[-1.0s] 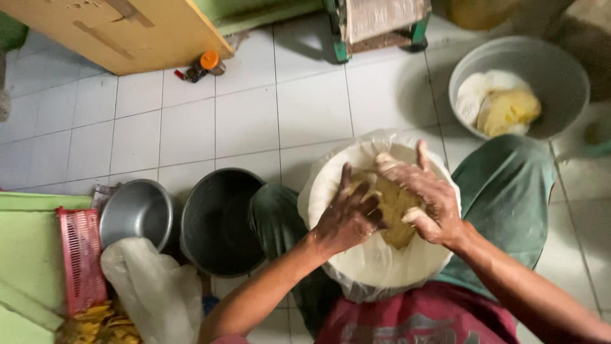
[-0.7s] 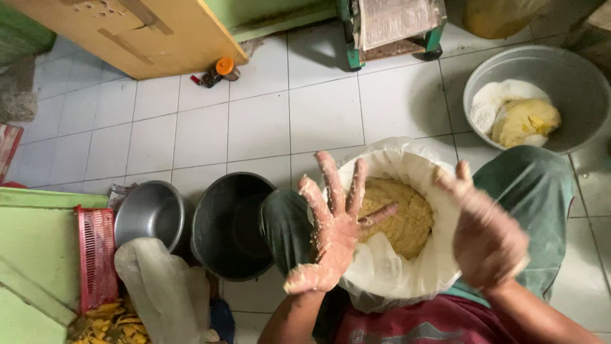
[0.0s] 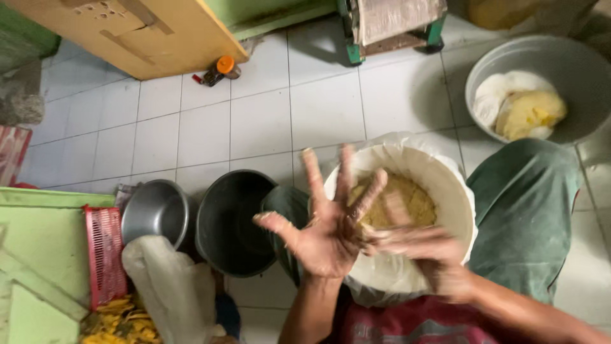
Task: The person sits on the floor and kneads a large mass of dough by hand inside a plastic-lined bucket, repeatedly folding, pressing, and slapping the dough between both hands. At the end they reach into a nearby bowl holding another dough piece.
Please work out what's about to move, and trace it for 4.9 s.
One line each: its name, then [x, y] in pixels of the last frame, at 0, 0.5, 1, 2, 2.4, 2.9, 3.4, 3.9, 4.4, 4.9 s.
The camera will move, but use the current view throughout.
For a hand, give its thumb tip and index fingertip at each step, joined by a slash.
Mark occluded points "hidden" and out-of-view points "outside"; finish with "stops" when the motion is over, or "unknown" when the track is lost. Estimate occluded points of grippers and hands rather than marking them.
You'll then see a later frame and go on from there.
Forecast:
left hand: [255, 222]/[306, 154] [272, 205]/[320, 165] [293, 204]/[333, 174] [281, 210]/[316, 164] [288, 208]/[324, 169] [284, 204]/[309, 173] [288, 204]/[317, 174] [293, 208]/[325, 172] [275, 204]/[299, 163] [297, 193]/[322, 161]
right hand: [448, 269]/[379, 235] [409, 238]/[399, 186] [378, 266]/[353, 205] [388, 230]/[372, 188] [358, 251]/[343, 192] [406, 198]/[377, 179] [368, 242]/[354, 206] [400, 215]/[377, 185] [400, 186]/[396, 156] [379, 214]/[367, 199]

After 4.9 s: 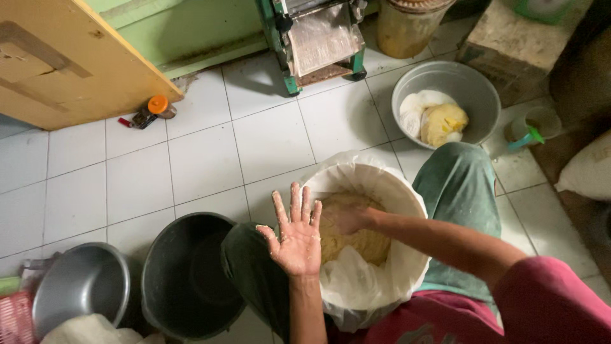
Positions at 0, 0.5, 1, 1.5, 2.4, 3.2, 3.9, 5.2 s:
white plastic-lined bucket: [361, 241] [361, 241] [361, 241] [361, 241] [378, 196] [398, 170] [391, 175] [351, 111]
large tan dough mass: [355, 231] [353, 229] [350, 229] [388, 178] stops
left hand: [257, 227]/[276, 190] [266, 224]/[281, 188] [276, 230]/[283, 192] [329, 247]/[312, 212] [386, 195]/[378, 165] [426, 174]/[423, 148] [384, 204]/[373, 179] [368, 126]/[346, 103]
right hand: [339, 232]/[326, 220] [331, 226]/[320, 210] [328, 233]/[319, 217] [377, 251]/[369, 224] [397, 199]/[398, 180] [417, 164]/[418, 149] [414, 173]/[414, 155] [460, 106]/[487, 79]

